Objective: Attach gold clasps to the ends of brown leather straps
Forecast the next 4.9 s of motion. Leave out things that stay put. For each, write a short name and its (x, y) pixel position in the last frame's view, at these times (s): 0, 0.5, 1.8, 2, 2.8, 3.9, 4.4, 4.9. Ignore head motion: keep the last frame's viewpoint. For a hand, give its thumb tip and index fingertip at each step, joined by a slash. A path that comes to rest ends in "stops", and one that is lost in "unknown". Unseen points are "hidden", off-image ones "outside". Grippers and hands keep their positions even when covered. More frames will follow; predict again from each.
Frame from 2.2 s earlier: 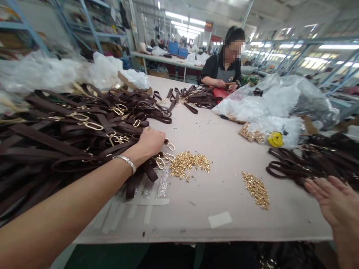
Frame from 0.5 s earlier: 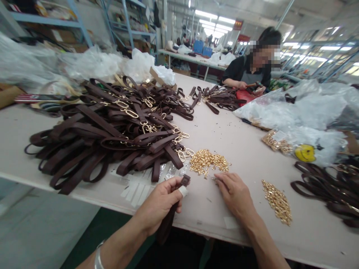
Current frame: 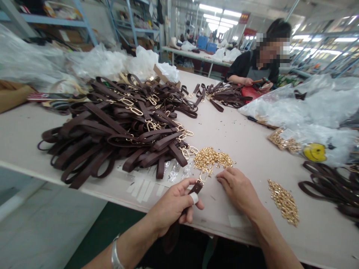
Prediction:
brown leather strap with gold clasp: (184, 209) (201, 200) (228, 200) (232, 200) (231, 201) (215, 195) (217, 194) (213, 200)
left hand: (199, 199)/(201, 186) (212, 202)/(215, 193) unknown
right hand: (220, 178)/(218, 181) (219, 196)/(216, 197) unknown

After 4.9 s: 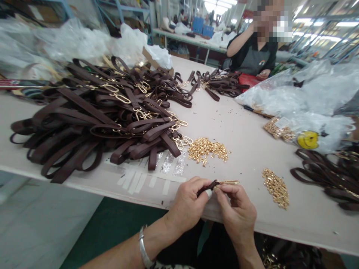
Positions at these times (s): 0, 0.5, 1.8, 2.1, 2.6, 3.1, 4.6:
brown leather strap with gold clasp: (205, 189) (214, 192) hidden hidden hidden hidden hidden
brown leather strap with gold clasp: hidden hidden hidden hidden hidden (126, 147) (204, 191)
left hand: (205, 194)/(219, 190) (211, 201)/(223, 198) (164, 118)/(164, 120) (163, 121)/(167, 118) (152, 134)/(159, 133) (149, 119)/(148, 131) (201, 198)/(218, 185)
right hand: (218, 192)/(220, 190) (222, 192)/(231, 179) (203, 165)/(207, 168) (204, 166)/(205, 171) (218, 176)/(217, 175) (219, 179)/(218, 175) (209, 194)/(207, 194)

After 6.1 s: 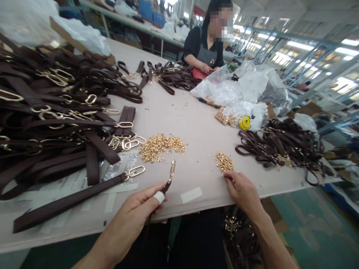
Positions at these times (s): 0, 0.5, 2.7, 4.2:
brown leather strap with gold clasp: (76, 199) (76, 199) hidden (135, 202)
left hand: (163, 193)/(168, 191) (172, 204)/(173, 195) unknown
right hand: (229, 179)/(225, 176) (223, 177)/(221, 174) (275, 147)/(277, 145) (138, 201)/(141, 199)

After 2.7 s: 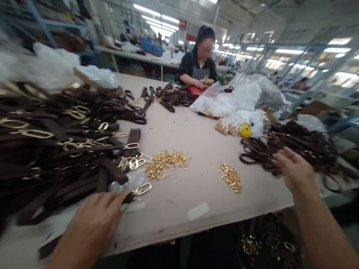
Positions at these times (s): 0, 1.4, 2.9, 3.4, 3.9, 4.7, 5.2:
brown leather strap with gold clasp: hidden (140, 223) hidden (159, 210) (153, 215) (167, 213) (283, 154)
right hand: (278, 154)/(280, 151) (148, 219)/(150, 217) (224, 169)/(218, 166) (194, 189)/(197, 184) (170, 212)/(169, 208) (174, 209)/(186, 189) (293, 150)/(301, 154)

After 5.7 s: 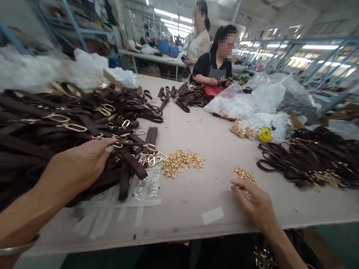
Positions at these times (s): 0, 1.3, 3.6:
brown leather strap with gold clasp: hidden (152, 209) (184, 210)
left hand: (109, 151)/(114, 141) (145, 223)/(157, 211) (188, 217)/(191, 209)

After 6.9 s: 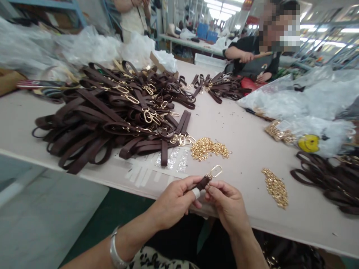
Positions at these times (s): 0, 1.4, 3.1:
brown leather strap with gold clasp: (200, 186) (205, 186) (203, 204)
left hand: (201, 192)/(209, 181) (213, 190)/(216, 181) (193, 174)/(198, 170)
right hand: (209, 187)/(208, 186) (268, 170)/(262, 166) (225, 192)/(229, 181)

